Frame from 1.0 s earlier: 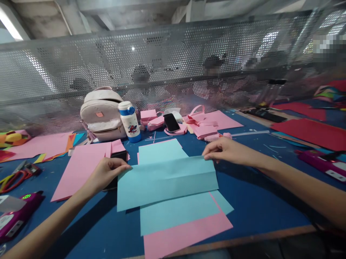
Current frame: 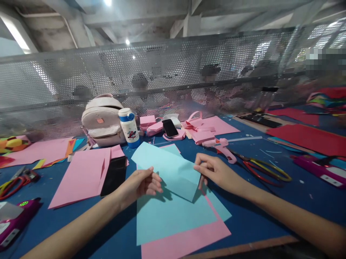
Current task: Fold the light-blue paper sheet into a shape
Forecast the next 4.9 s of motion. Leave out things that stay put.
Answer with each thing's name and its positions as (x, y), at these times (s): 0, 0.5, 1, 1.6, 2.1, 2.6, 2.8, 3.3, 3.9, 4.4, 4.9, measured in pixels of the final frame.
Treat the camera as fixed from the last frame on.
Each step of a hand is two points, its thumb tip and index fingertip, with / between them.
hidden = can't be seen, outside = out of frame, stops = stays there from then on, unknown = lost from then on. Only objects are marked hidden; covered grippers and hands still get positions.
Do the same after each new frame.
creased light-blue paper sheet: (171, 170) (164, 174) (168, 172) (170, 171) (168, 168) (170, 165) (169, 160) (166, 174) (180, 199) (175, 193) (172, 191)
left hand: (157, 167)/(160, 182) (159, 161)/(164, 166) (168, 168)/(166, 157) (165, 157)/(166, 152) (167, 161)/(163, 154) (166, 162)/(164, 152) (153, 154)/(149, 146) (150, 156)/(153, 140) (159, 180)/(164, 162) (152, 172)/(156, 166) (148, 177)/(160, 170)
right hand: (190, 167)/(198, 170) (183, 197)/(175, 193) (164, 172)/(167, 149) (166, 160)/(162, 144) (167, 159)/(163, 156) (173, 155)/(169, 156) (186, 151)/(185, 155) (200, 143)/(193, 144) (192, 161)/(189, 158) (173, 183)/(168, 176) (173, 182)/(165, 174)

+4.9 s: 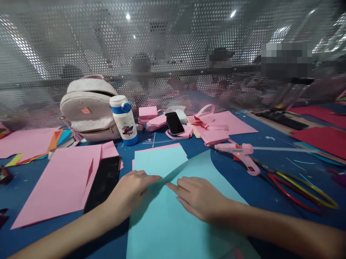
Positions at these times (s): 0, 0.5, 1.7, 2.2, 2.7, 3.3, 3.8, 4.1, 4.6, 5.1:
creased light-blue paper sheet: (177, 211) (178, 213) (183, 218) (180, 225) (182, 224) (183, 227) (180, 214) (179, 206) (179, 210) (185, 223)
left hand: (146, 189)/(162, 179) (148, 187)/(159, 179) (150, 186)/(155, 183) (151, 196)/(158, 191) (153, 217)/(163, 204) (157, 197)/(161, 197) (156, 191)/(150, 205) (153, 184)/(157, 187) (154, 182)/(155, 182) (149, 188)/(149, 185)
right hand: (178, 198)/(167, 186) (179, 197)/(168, 185) (173, 181)/(169, 176) (173, 185)/(170, 187) (176, 204)/(171, 183) (180, 191)/(176, 189) (179, 185)/(173, 181) (184, 203)/(166, 175) (177, 184)/(163, 179) (180, 182)/(182, 182)

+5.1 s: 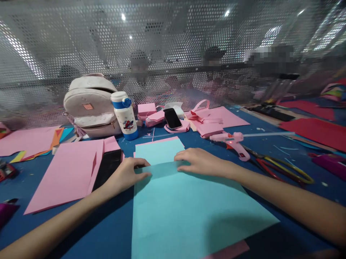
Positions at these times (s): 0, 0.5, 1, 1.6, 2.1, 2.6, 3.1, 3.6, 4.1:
creased light-blue paper sheet: (184, 201) (182, 206) (183, 207) (172, 201) (172, 203) (171, 203) (171, 203) (175, 198) (177, 189)
left hand: (151, 174)/(151, 172) (147, 180)/(156, 175) (148, 177)/(153, 177) (141, 171)/(146, 169) (148, 173)/(157, 160) (148, 173)/(156, 160) (149, 173)/(157, 163) (162, 167)/(163, 162) (181, 157)/(180, 160)
right hand: (179, 168)/(181, 168) (175, 173)/(175, 174) (178, 170)/(172, 173) (182, 166)/(176, 166) (166, 172)/(161, 169) (186, 169)/(186, 168) (203, 168)/(202, 168) (203, 158)/(199, 155) (208, 163)/(214, 167)

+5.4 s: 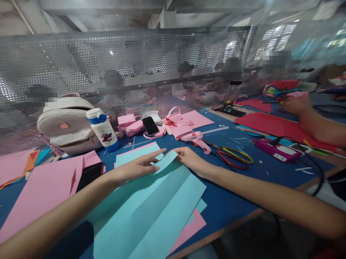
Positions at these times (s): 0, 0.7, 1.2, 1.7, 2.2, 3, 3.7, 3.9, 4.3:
creased light-blue paper sheet: (149, 199) (142, 156) (137, 183) (134, 182) (133, 181) stops
left hand: (160, 168)/(166, 152) (140, 148)/(138, 152) (150, 187)/(151, 175) (145, 189)/(150, 184) (145, 181)/(148, 181) (146, 179)/(148, 180) (145, 176)/(148, 179) (144, 176)/(148, 178) (150, 172)/(152, 176)
right hand: (168, 157)/(164, 158) (164, 143)/(160, 133) (171, 170)/(166, 173) (171, 178)/(165, 178) (162, 178)/(159, 175) (153, 178)/(151, 177) (154, 176)/(153, 174) (158, 172)/(157, 172) (155, 173)/(156, 173)

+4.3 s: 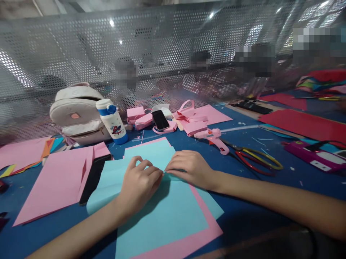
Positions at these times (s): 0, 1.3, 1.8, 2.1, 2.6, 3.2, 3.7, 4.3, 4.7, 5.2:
creased light-blue paper sheet: (141, 177) (143, 177) (139, 171) (139, 170) (144, 166) (149, 166) (151, 165) (156, 169) stops
left hand: (161, 170)/(163, 174) (167, 166)/(164, 173) (161, 161)/(159, 168) (161, 160)/(159, 167) (158, 165)/(160, 163) (161, 167)/(164, 168) (159, 165)/(161, 169) (148, 182)/(152, 175) (148, 178)/(152, 179) (151, 162)/(154, 165)
right hand: (167, 172)/(167, 172) (172, 165)/(173, 167) (177, 154)/(179, 157) (181, 147)/(180, 152) (176, 157)/(176, 159) (175, 161)/(175, 162) (174, 160)/(173, 161) (183, 171)/(180, 173) (172, 178)/(170, 177) (163, 162)/(164, 163)

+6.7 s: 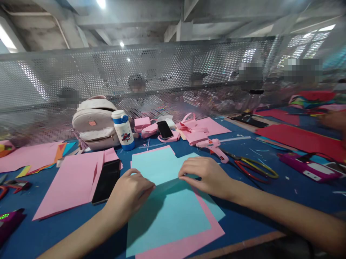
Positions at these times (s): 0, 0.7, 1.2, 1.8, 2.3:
creased light-blue paper sheet: (165, 181) (162, 182) (162, 184) (161, 188) (161, 176)
left hand: (152, 184)/(156, 191) (145, 182)/(147, 187) (130, 192)/(132, 196) (116, 201)/(113, 204) (106, 203)/(117, 202)
right hand: (180, 176)/(182, 179) (175, 178)/(176, 180) (194, 175)/(195, 180) (207, 171)/(206, 176) (212, 169)/(206, 172)

